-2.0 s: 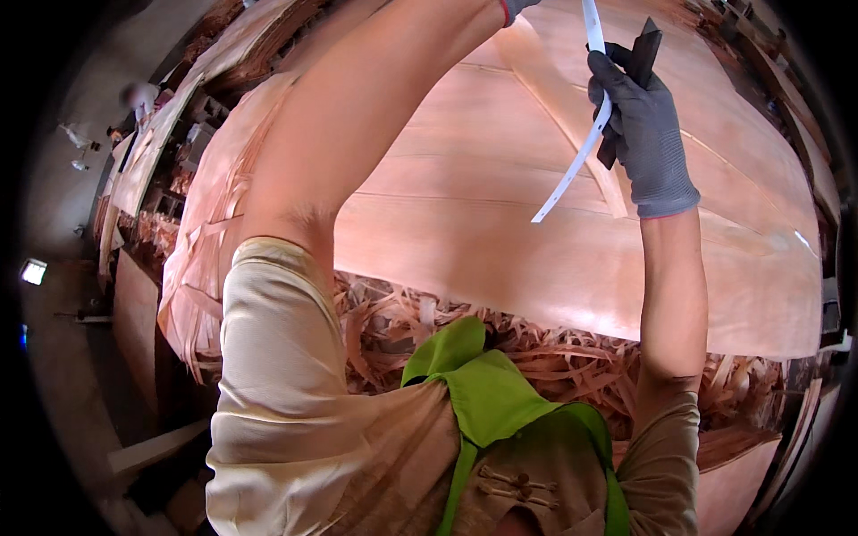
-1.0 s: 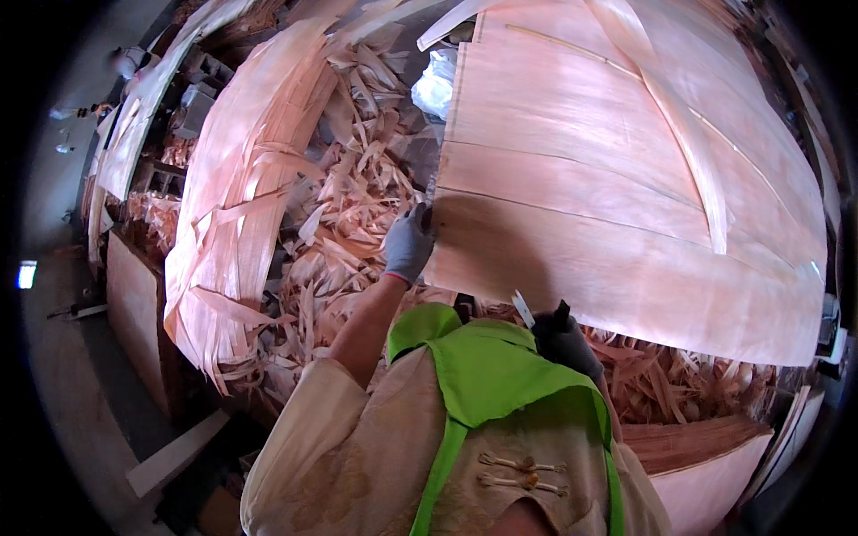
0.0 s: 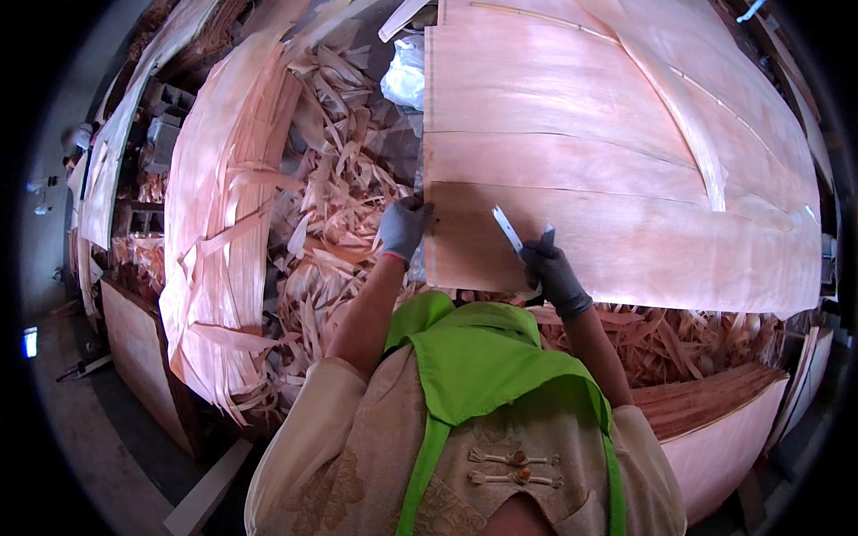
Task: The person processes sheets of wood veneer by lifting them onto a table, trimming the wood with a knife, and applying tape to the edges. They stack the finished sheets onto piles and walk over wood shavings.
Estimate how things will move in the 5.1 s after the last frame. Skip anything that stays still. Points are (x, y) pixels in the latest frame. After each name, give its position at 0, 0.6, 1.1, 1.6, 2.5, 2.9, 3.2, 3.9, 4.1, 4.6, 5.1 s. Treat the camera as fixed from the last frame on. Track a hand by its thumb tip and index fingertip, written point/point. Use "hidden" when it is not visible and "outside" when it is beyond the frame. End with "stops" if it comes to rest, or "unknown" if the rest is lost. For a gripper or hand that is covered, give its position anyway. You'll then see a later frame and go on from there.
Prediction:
dark trimming knife: (546, 244) (496, 199) (489, 217) (489, 139) (486, 146) (517, 186) (598, 147) (571, 182) (610, 224) (686, 209) (670, 250)
white tape strip: (511, 234) (477, 211) (472, 232) (479, 183) (476, 188) (492, 174) (581, 183) (549, 202) (594, 215) (676, 210) (659, 257)
large cracked veneer sheet: (610, 177) (617, 176) (620, 200) stops
left hand: (429, 206)/(420, 205) (432, 202)/(424, 173) (445, 207)/(462, 189) (445, 181)/(455, 169) (441, 154)/(455, 140) (438, 157)/(457, 140) (508, 154)/(519, 142) (551, 155)/(571, 148) (549, 149)/(569, 143) (655, 213)/(669, 203) (661, 216)/(675, 208)
right hand: (524, 252)/(519, 253) (476, 201)/(477, 212) (469, 229)/(468, 237) (467, 143)/(467, 152) (472, 160)/(471, 163) (500, 190)/(496, 201) (578, 153)/(575, 155) (556, 177)/(553, 186) (596, 224)/(590, 226) (673, 209)/(671, 211) (658, 248)/(655, 257)

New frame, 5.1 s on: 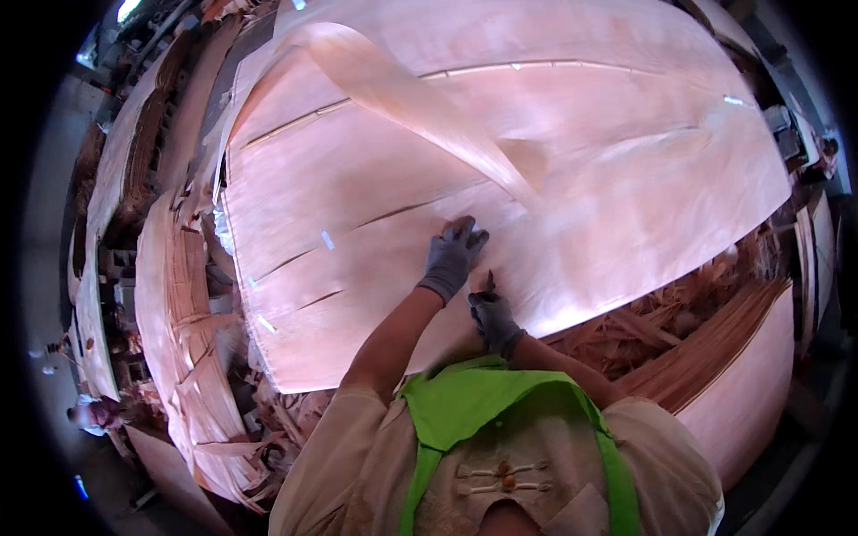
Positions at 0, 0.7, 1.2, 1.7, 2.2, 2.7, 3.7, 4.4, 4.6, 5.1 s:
dark trimming knife: (489, 284) (490, 205) (614, 180) (607, 175) outside outside (656, 147) (677, 183) (718, 172) (710, 140)
white tape strip: (475, 300) (474, 196) hidden hidden hidden hidden hidden hidden hidden hidden
white tape strip: (299, 4) (299, 4) (299, 4) (299, 4) (299, 4) outside (634, 159) (650, 186) (704, 177) (699, 158)
left hand: (468, 252)/(483, 233) (465, 212)/(471, 196) (440, 209)/(455, 196) (445, 180)/(449, 150) (483, 194)/(486, 158) (340, 103)/(307, 79) (606, 176)/(609, 163) (617, 158)/(625, 146) (659, 155)/(663, 148) (694, 137)/(704, 135)
right hand: (470, 290)/(469, 301) (469, 212)/(472, 219) (599, 187)/(601, 192) (612, 177)/(611, 178) outside outside (649, 154)/(648, 161) (675, 192)/(674, 193) (711, 174)/(710, 176) (704, 141)/(703, 145)

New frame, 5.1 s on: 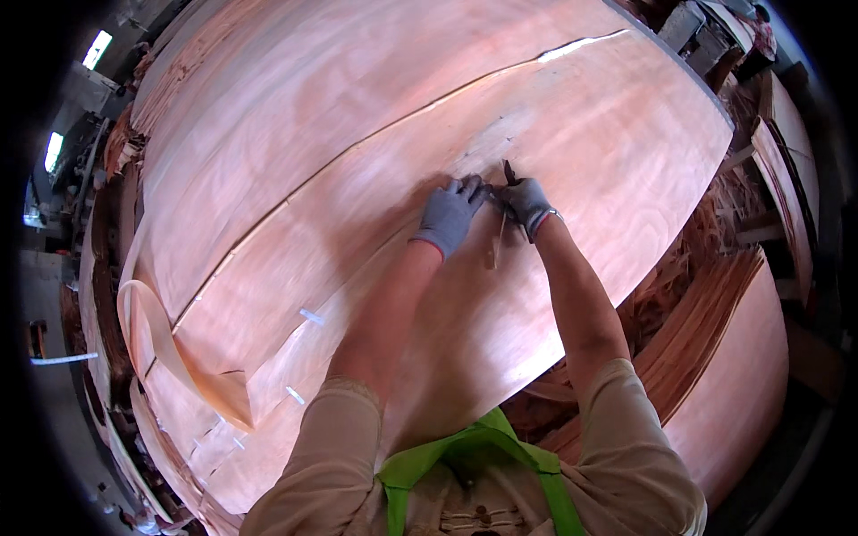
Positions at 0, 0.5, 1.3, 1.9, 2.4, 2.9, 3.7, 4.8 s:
dark trimming knife: (509, 176) (501, 237) (430, 212) (400, 298) (277, 324) (286, 347) (267, 361) hidden
white tape strip: (501, 214) (478, 251) (413, 228) (390, 320) (272, 349) hidden hidden hidden
long curled veneer offcut: (158, 332) (158, 332) (158, 332) (158, 332) (158, 332) (169, 341) (199, 495) (195, 535)
left hand: (461, 204)/(484, 183) (428, 211)/(442, 184) (397, 248)/(394, 228) (370, 286)/(354, 263) (290, 374)/(267, 359) (202, 381)/(190, 395) outside outside
right hand: (492, 189)/(496, 194) (483, 251)/(484, 255) (419, 227)/(423, 237) (390, 305)/(396, 317) (275, 337)/(288, 341) (280, 345)/(287, 336) (261, 376)/(266, 359) (226, 408)/(235, 410)

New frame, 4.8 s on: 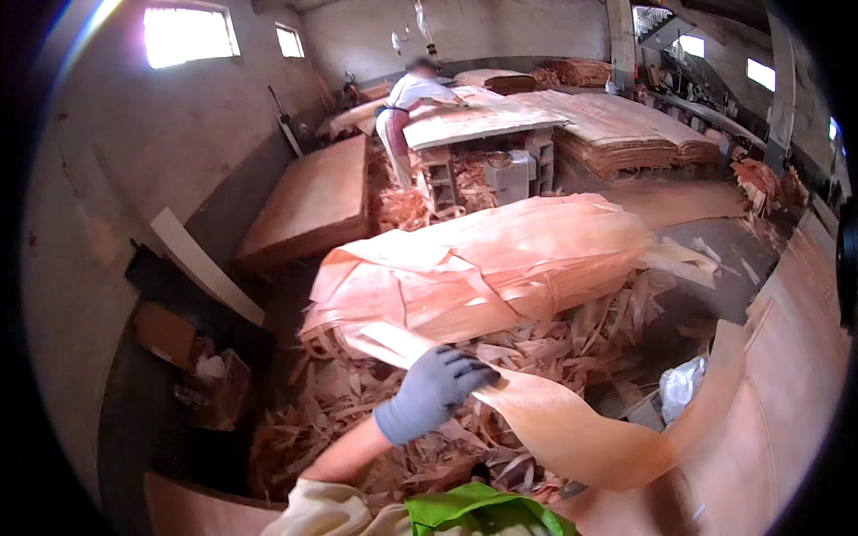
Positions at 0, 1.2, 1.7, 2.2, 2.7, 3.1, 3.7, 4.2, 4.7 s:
dark trimming knife: hidden (534, 195) (621, 289) (703, 417) (755, 402) (725, 452) (620, 439) (622, 421) (624, 429)
large cracked veneer sheet: (737, 469) (737, 469) (737, 469) (737, 469) (737, 469) (737, 469) outside outside hidden
long curled veneer offcut: (590, 442) (455, 203) (545, 205) hidden hidden hidden hidden hidden hidden
left hand: (467, 391)/(493, 374) (350, 269)/(352, 261) (456, 230)/(452, 214) (673, 264)/(680, 262) (696, 340)/(703, 348) (711, 339)/(715, 349) (709, 392)/(721, 390) (735, 446)/(739, 459) (601, 507)/(602, 510)
right hand: (690, 517)/(677, 516) (530, 184)/(533, 192) (595, 327)/(594, 327) (700, 408)/(696, 413) (757, 392)/(752, 412) (729, 445)/(725, 446) (631, 433)/(626, 431) (627, 418)/(616, 420) (627, 418)/(620, 416)

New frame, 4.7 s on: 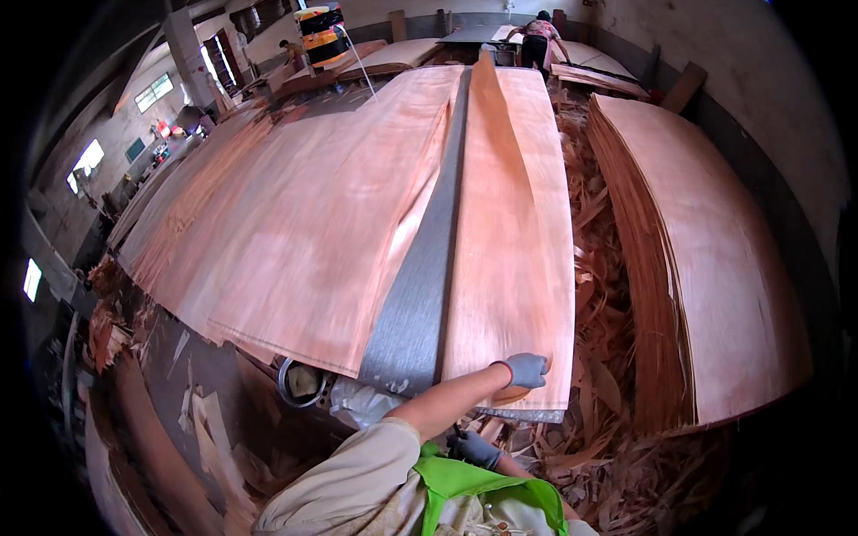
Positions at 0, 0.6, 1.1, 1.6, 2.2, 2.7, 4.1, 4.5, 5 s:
dark trimming knife: (457, 431) (500, 370) (624, 349) (781, 395) (815, 365) (824, 338) (795, 371) (799, 362) (783, 388)
large cracked veneer sheet: (509, 201) (516, 207) (554, 237) (664, 302) (722, 272) (751, 266) (747, 275) (747, 279) (720, 324)
thin bamboo stick: hidden hidden (614, 449) (740, 493) (797, 430) hidden hidden hidden hidden
left hand: (542, 382)/(538, 376) (478, 458)/(489, 452) (502, 446)/(506, 447) (540, 455)/(532, 448) (565, 397)/(566, 389) (710, 357)/(695, 348) (668, 408)/(658, 403) (684, 412)/(675, 407) (684, 415)/(674, 418)
right hand: (449, 440)/(450, 446) (495, 373)/(502, 377) (606, 353)/(606, 357) (769, 396)/(760, 401) (808, 366)/(803, 372) (820, 340)/(818, 341) (796, 369)/(795, 371) (799, 361)/(799, 361) (784, 384)/(782, 382)

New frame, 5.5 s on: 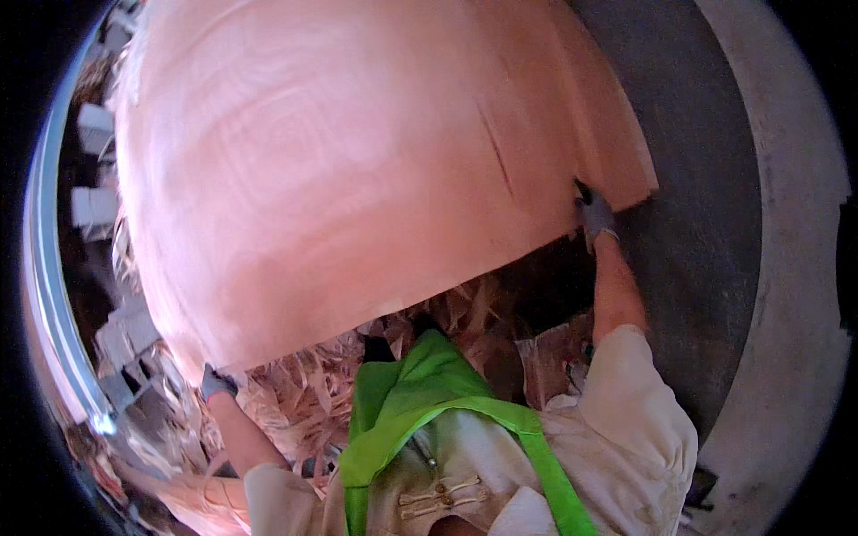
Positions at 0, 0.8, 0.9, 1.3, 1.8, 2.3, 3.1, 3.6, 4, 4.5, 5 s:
dark trimming knife: (583, 192) (567, 194) (584, 209) hidden hidden hidden (448, 247) (446, 253) (251, 345) (154, 375) (106, 363)
large cracked veneer sheet: (355, 147) (360, 152) (382, 135) (341, 50) (298, 61) (241, 126) (268, 26) stops
thin bamboo stick: hidden (573, 239) (586, 251) (580, 252) (535, 149) outside (308, 30) (297, 51) (86, 214) (40, 297) hidden
narrow tapered veneer strip with knothole: (53, 282) (53, 282) (53, 282) (53, 282) (53, 282) (53, 282) (53, 282) (53, 282) (53, 282) (53, 282) (67, 330)
left hand: (209, 353)/(216, 358) (192, 383)/(197, 379) (185, 392)/(182, 387) (278, 326)/(248, 311) (301, 301)/(279, 283) (199, 340)/(169, 356) (213, 375)/(193, 369) (266, 348)/(252, 322) (178, 370)/(167, 348) (122, 422)/(120, 418) (119, 449)/(117, 443)
right hand: (582, 199)/(586, 188) (566, 206)/(570, 192) (570, 206)/(576, 194) (583, 270)/(586, 270) (527, 273)/(523, 274) (470, 276)/(474, 286) (430, 240)/(435, 251) (434, 257)/(446, 252) (241, 349)/(254, 355) (154, 376)/(161, 383) (102, 361)/(108, 366)

